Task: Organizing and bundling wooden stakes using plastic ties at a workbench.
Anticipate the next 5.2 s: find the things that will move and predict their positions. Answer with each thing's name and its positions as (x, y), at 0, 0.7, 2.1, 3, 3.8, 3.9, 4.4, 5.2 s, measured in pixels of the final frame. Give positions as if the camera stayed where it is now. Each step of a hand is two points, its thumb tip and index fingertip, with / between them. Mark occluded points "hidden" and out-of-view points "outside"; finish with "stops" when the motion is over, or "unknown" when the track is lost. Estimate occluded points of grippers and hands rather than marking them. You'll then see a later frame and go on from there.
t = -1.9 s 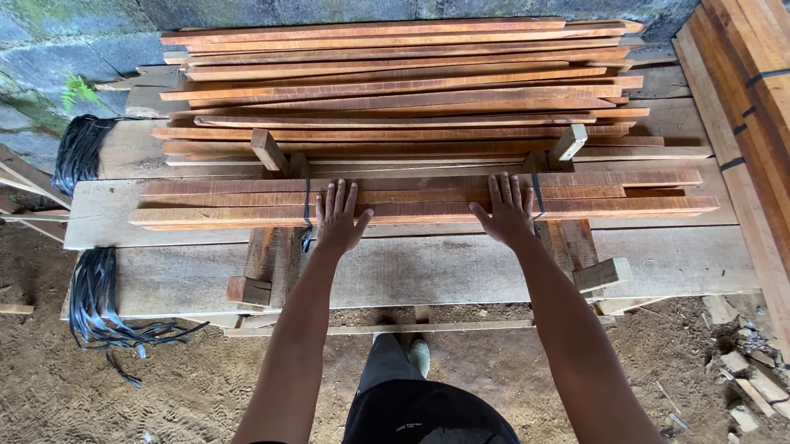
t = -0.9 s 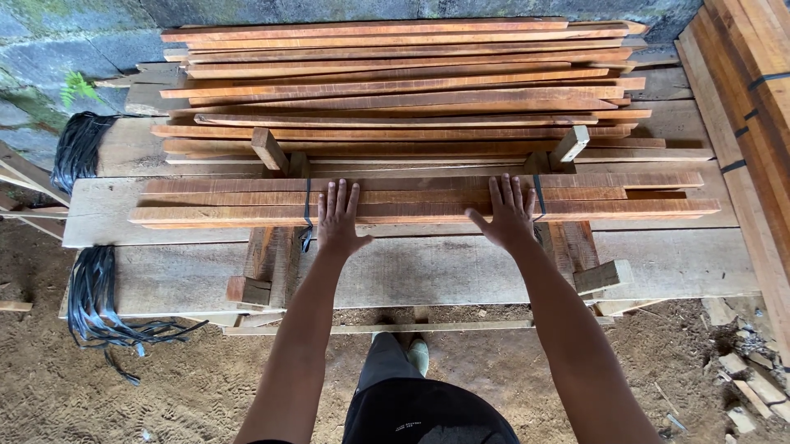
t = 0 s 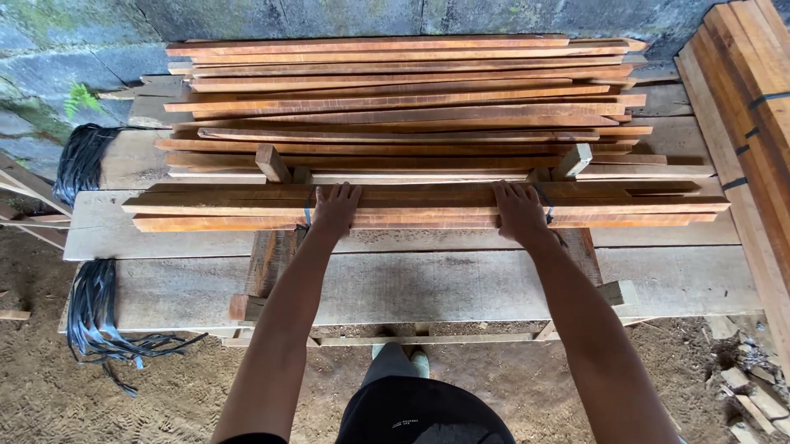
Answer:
tied bundle of wooden stakes: (426, 206) (418, 211) (425, 205) (429, 206) (433, 222) (434, 225) (428, 234) (414, 216)
left hand: (343, 229)/(358, 187) (334, 234)/(349, 203) (390, 226)/(380, 193) (390, 228)/(372, 189) (388, 244)/(367, 210) (389, 248)/(368, 215) (394, 250)/(367, 222) (380, 217)/(356, 196)
right hand: (502, 226)/(494, 184) (509, 232)/(499, 198) (479, 224)/(488, 188) (475, 222)/(495, 192) (488, 240)/(504, 209) (488, 244)/(504, 212) (481, 248)/(498, 220) (471, 217)/(489, 200)

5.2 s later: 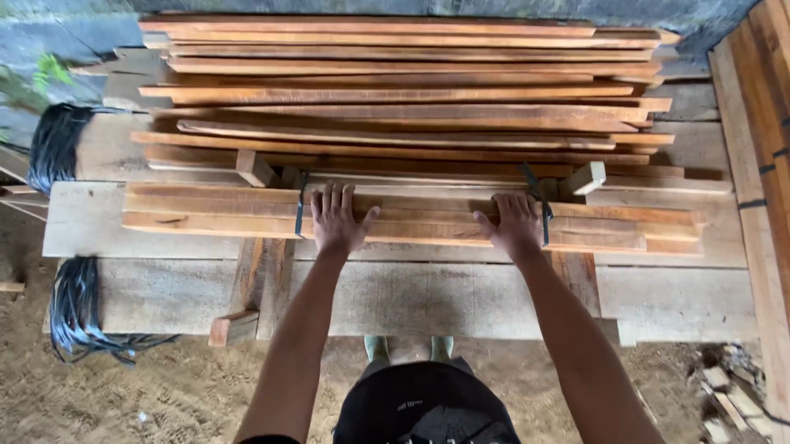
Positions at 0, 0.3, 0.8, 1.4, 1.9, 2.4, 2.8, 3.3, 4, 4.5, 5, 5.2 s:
tied bundle of wooden stakes: (415, 220) (409, 218) (427, 216) (427, 216) (427, 216) (431, 231) (441, 235) (497, 150) (645, 241) outside outside outside
left hand: (378, 218)/(353, 194) (369, 211)/(353, 191) (374, 211)/(356, 187) (376, 212)/(357, 185) (370, 231)/(363, 230) (340, 218)/(354, 234) (339, 216)/(359, 229) (382, 127)/(392, 137) (594, 174)/(532, 157) outside/(699, 170) outside/(779, 174) outside
right hand: (477, 222)/(497, 203) (480, 212)/(492, 194) (488, 208)/(502, 191) (474, 201)/(501, 194) (462, 175)/(477, 187) (425, 197)/(455, 205) (460, 250)/(479, 219) (544, 208)/(609, 159) (646, 295)/(719, 269) outside outside outside

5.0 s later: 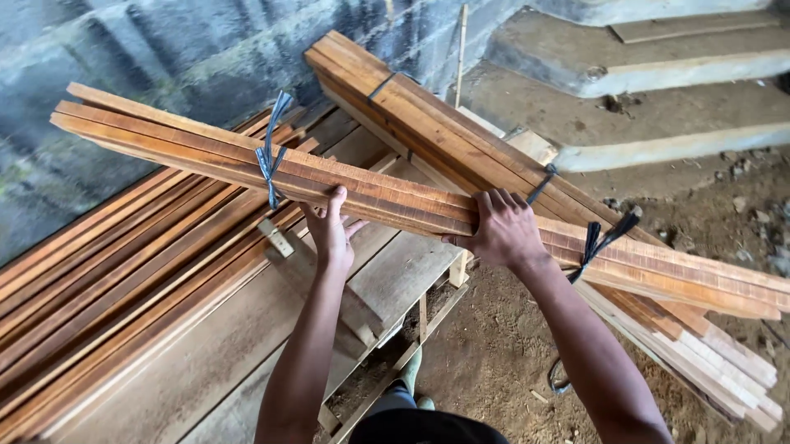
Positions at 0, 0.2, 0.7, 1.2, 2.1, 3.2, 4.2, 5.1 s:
tied bundle of wooden stakes: (413, 206) (424, 189) (453, 151) (487, 130) (490, 131) (500, 132) (508, 137) (508, 137)
left hand: (344, 178)/(300, 198) (357, 157)/(310, 171) (393, 114)/(350, 127) (446, 92)/(412, 101) (471, 123)/(429, 110) (459, 115)/(419, 105) (460, 126)/(437, 112) (414, 213)/(392, 190)
right hand: (448, 238)/(477, 203) (452, 222)/(483, 190) (471, 193)/(505, 166) (497, 164)/(532, 148) (491, 172)/(511, 152) (513, 177)/(530, 155) (495, 151)/(518, 134) (438, 211)/(444, 172)

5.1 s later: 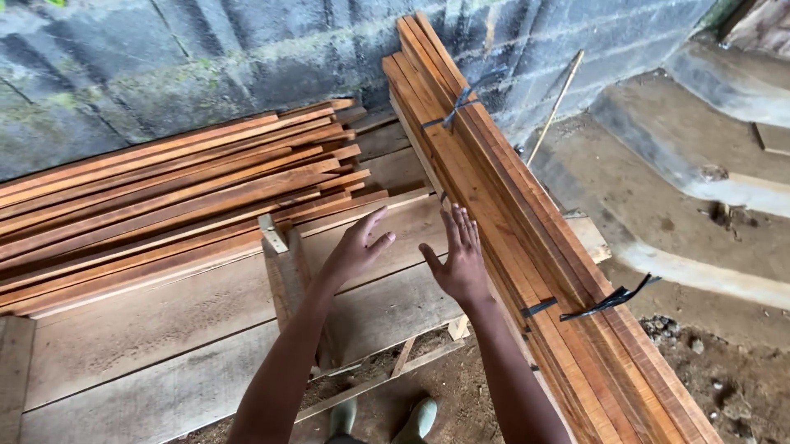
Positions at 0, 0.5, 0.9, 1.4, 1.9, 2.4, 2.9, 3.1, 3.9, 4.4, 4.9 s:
orange wooden stake: (160, 261) (160, 261) (160, 261) (160, 261) (160, 261) (160, 261) (160, 261) (160, 261) (160, 261) (141, 269) (146, 268)
left hand: (392, 238)/(386, 206) (282, 300)/(278, 262) (163, 389)/(163, 347) (133, 389)/(132, 356) (122, 350)/(115, 325) (124, 337)/(121, 315) (120, 334)/(121, 314) (123, 325)/(120, 304) (113, 320)/(88, 287) (102, 300)/(88, 280) (109, 300)/(95, 288)
right hand: (417, 246)/(441, 211) (327, 300)/(351, 254) (232, 376)/(255, 322) (216, 362)/(238, 309) (210, 303)/(227, 259) (209, 306)/(226, 267) (206, 290)/(221, 257) (212, 282)/(224, 250) (237, 277)/(234, 238) (240, 259)/(239, 239) (240, 252)/(238, 232)

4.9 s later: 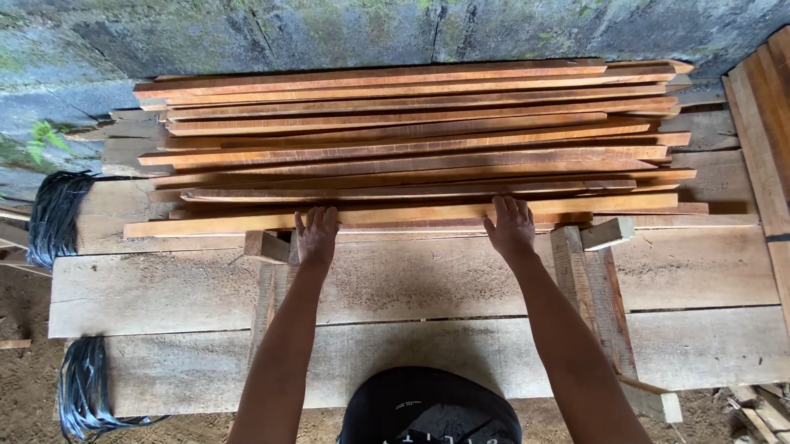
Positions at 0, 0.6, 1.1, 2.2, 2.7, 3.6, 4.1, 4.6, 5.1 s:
orange wooden stake: (405, 216) (418, 200) (440, 197) (450, 248) (452, 282) (450, 270) (452, 262) (453, 252) (449, 262)
left hand: (340, 227)/(332, 211) (332, 192)/(326, 192) (341, 192)/(327, 177) (361, 239)/(339, 214) (371, 274)/(350, 248) (380, 264)/(363, 249) (384, 255)/(380, 245) (382, 244)/(380, 235) (406, 242)/(406, 222)
right hand: (486, 222)/(494, 200) (518, 195)/(528, 189) (548, 202)/(559, 171) (551, 237)/(567, 213) (533, 268)/(539, 246) (507, 267)/(522, 247) (505, 255)/(522, 243) (502, 247)/(521, 233) (486, 243)/(505, 221)

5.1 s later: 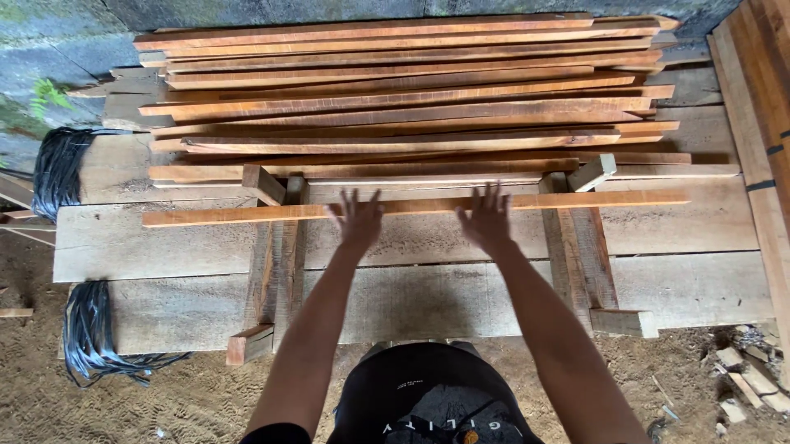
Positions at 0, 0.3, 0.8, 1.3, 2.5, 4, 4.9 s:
brown wooden stake: (410, 54) (410, 54) (410, 54) (410, 54) (410, 54) (417, 35) (415, 54)
left hand: (380, 207)/(380, 189) (405, 214)/(411, 194) (357, 222)/(342, 198) (365, 219)/(354, 207) (342, 211)/(333, 214) (321, 86)/(321, 72) (295, 78)/(288, 73)
right hand: (457, 208)/(476, 188) (418, 220)/(417, 199) (487, 210)/(491, 201) (493, 200)/(510, 200) (505, 183)/(517, 182) (504, 70)/(503, 58) (524, 76)/(535, 56)

